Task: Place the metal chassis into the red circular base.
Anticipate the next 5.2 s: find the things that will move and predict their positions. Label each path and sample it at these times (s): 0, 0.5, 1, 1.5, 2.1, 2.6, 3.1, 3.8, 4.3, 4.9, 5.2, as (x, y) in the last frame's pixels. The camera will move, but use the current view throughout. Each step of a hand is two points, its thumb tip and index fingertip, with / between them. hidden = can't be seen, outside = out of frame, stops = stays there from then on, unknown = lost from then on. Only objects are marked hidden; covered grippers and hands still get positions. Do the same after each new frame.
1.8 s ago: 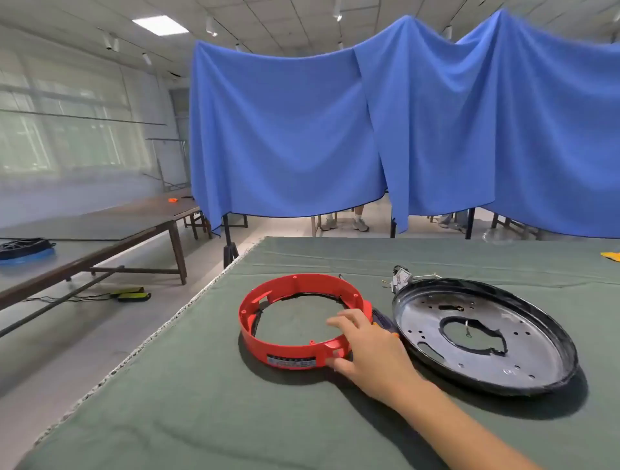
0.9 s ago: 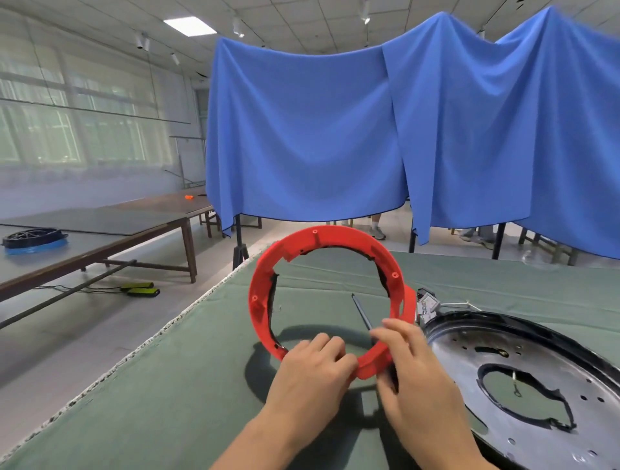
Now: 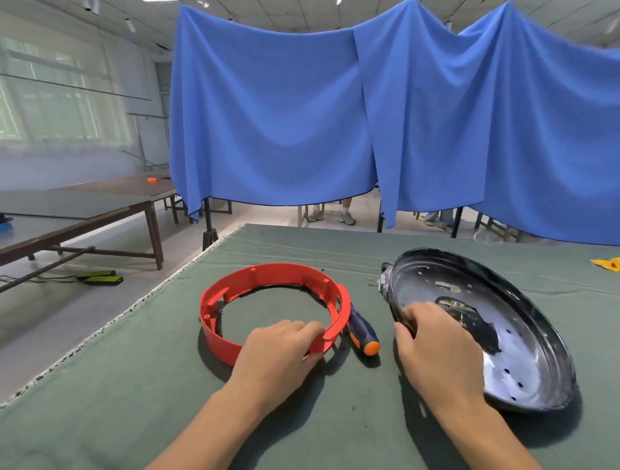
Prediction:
red circular plastic base: (274, 315) (271, 318) (271, 318) (271, 318) (271, 318) (276, 313) (321, 342) (329, 340) (319, 331) stops
round perforated metal chassis: (479, 328) (375, 270) (355, 297) (350, 289) (354, 299) (390, 281) (370, 286) (351, 293) (346, 296) (351, 267) (356, 269)
left hand: (324, 340)/(326, 321) (295, 278)/(297, 277) (280, 284)/(284, 274) (262, 283)/(280, 297) (242, 274)/(270, 278) (212, 312)/(217, 320) (245, 293)/(250, 290) (255, 291)/(264, 279) (256, 281)/(267, 280) (239, 289)/(246, 299) (241, 327)/(244, 337)
right hand: (400, 313)/(406, 324) (346, 347)/(344, 344) (304, 373)/(314, 358) (381, 310)/(376, 308) (434, 312)/(427, 322) (438, 324)/(441, 313) (431, 298)/(422, 298) (434, 290)/(432, 279) (398, 274)/(400, 274) (410, 267)/(408, 274) (419, 266)/(413, 274)

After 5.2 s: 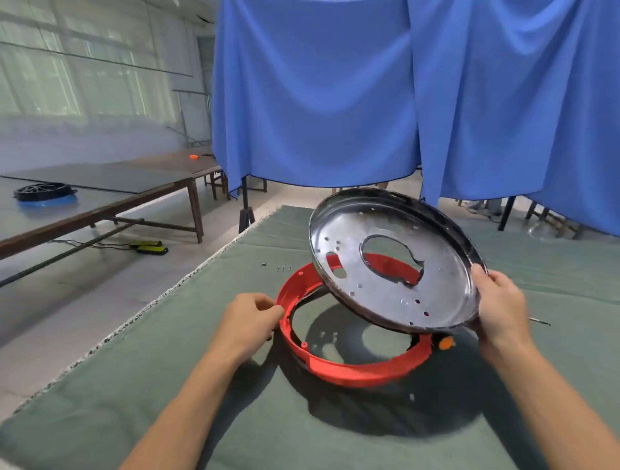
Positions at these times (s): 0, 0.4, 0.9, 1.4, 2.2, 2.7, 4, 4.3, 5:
red circular plastic base: (355, 320) (348, 320) (358, 323) (348, 326) (349, 334) (348, 326) (358, 325) (355, 326) (340, 311)
round perforated metal chassis: (396, 261) (379, 277) (388, 277) (383, 288) (374, 321) (377, 285) (415, 250) (407, 253) (395, 257)
left hand: (281, 311)/(283, 321) (279, 264)/(293, 267) (301, 260)/(317, 256) (277, 237)/(310, 249) (287, 254)/(312, 264) (288, 251)/(310, 268) (296, 274)/(315, 265) (298, 273)/(309, 265) (287, 266)/(298, 254)
right hand: (470, 265)/(461, 272) (456, 261)/(448, 269) (469, 265)/(462, 269) (472, 275)/(458, 267) (439, 283)/(439, 281) (465, 269)/(457, 276) (476, 284)/(473, 284) (484, 283)/(486, 307) (488, 273)/(474, 274)

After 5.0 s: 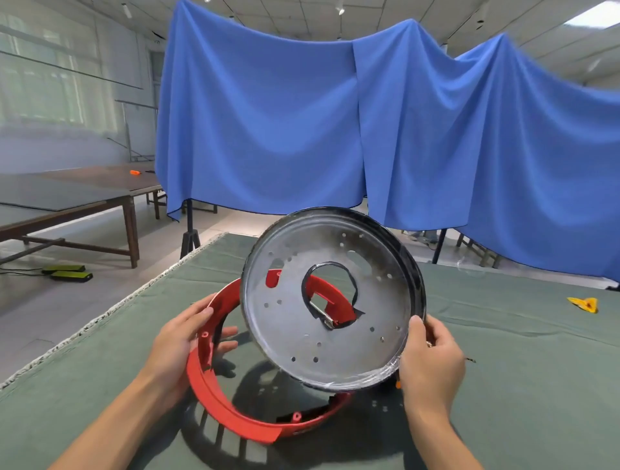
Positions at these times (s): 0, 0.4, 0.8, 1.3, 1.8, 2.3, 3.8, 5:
red circular plastic base: (276, 357) (283, 360) (281, 373) (283, 375) (286, 376) (306, 351) (320, 326) (325, 322)
round perforated metal chassis: (332, 298) (305, 329) (302, 343) (297, 355) (301, 364) (317, 348) (324, 323) (328, 321)
left hand: (216, 310)/(229, 295) (210, 301)/(240, 309) (211, 299)/(239, 307) (213, 306)/(241, 319) (217, 315)/(226, 325) (235, 276)/(265, 262) (269, 237)/(249, 271) (258, 244)/(269, 254)
right hand: (419, 316)/(406, 317) (393, 318)/(389, 316) (378, 336)/(375, 344) (374, 336)/(372, 347) (364, 332)/(365, 335) (366, 309)/(353, 314) (396, 271)/(396, 282) (403, 267)/(424, 310)

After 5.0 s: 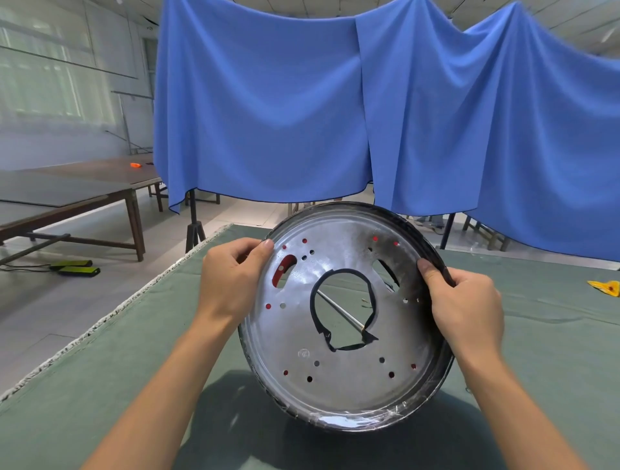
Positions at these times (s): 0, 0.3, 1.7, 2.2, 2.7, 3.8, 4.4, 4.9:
round perforated metal chassis: (347, 316) (348, 310) (347, 323) (345, 320) (347, 325) (347, 320) (353, 324) (358, 325)
left hand: (269, 236)/(281, 247) (265, 235)/(278, 246) (271, 242)/(276, 246) (265, 242)/(271, 245) (264, 257)/(269, 250) (256, 258)/(268, 240) (267, 269)/(273, 250) (271, 256)/(275, 249)
right hand: (425, 257)/(449, 302) (429, 247)/(453, 300) (425, 268)/(431, 290) (418, 261)/(418, 274) (416, 258)/(417, 272) (413, 249)/(426, 271) (422, 257)/(426, 276) (425, 265)/(425, 291)

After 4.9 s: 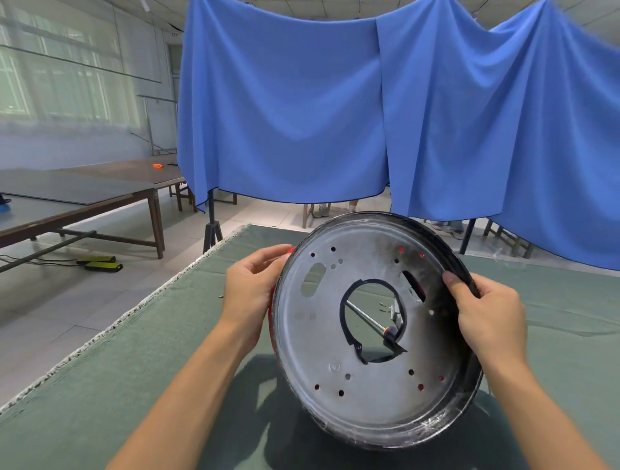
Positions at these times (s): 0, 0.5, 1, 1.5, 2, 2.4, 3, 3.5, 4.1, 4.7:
round perforated metal chassis: (376, 329) (389, 336) (382, 331) (377, 321) (374, 323) (373, 323) (363, 325) (354, 329) (354, 328) (349, 328)
left hand: (290, 256)/(295, 249) (304, 251)/(320, 243) (298, 248)/(323, 239) (314, 242)/(319, 245) (306, 255)/(328, 246) (301, 259)/(325, 252) (292, 262)/(322, 255) (288, 267)/(315, 261) (288, 268)/(312, 266) (281, 272)/(298, 274)
right hand: (448, 270)/(447, 297) (468, 270)/(480, 309) (461, 277)/(473, 316) (466, 263)/(470, 300) (462, 260)/(465, 290) (462, 259)/(469, 295) (446, 262)/(447, 292) (433, 277)/(426, 278) (432, 275)/(428, 276) (425, 273)/(419, 277)

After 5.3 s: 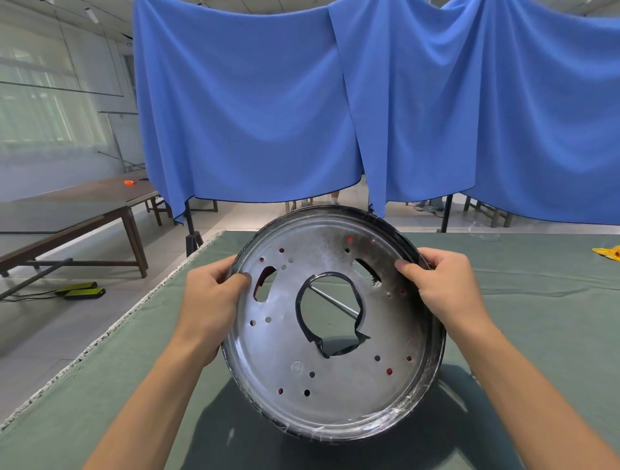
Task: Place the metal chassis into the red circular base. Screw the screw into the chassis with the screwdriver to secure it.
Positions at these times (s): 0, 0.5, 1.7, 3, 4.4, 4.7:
red circular plastic base: (331, 324) (331, 339) outside hidden (328, 469) (328, 469)
round perforated metal chassis: (332, 321) (333, 335) (337, 418) (344, 418) stops
screwdriver with dark blue and orange handle: (358, 317) (358, 317) (358, 317) (351, 310) (310, 308) (319, 336)
small dark screw: hidden hidden hidden hidden (206, 261) (201, 280)
left hand: (246, 275)/(262, 275) (247, 284)/(260, 288) (236, 380)/(227, 381) (222, 307)/(223, 305) (195, 268)/(198, 265) (184, 282)/(189, 274)
right hand: (395, 260)/(389, 263) (396, 274)/(392, 280) (404, 361)/(424, 373) (370, 309)/(367, 317) (317, 298)/(325, 301) (323, 321)/(328, 319)

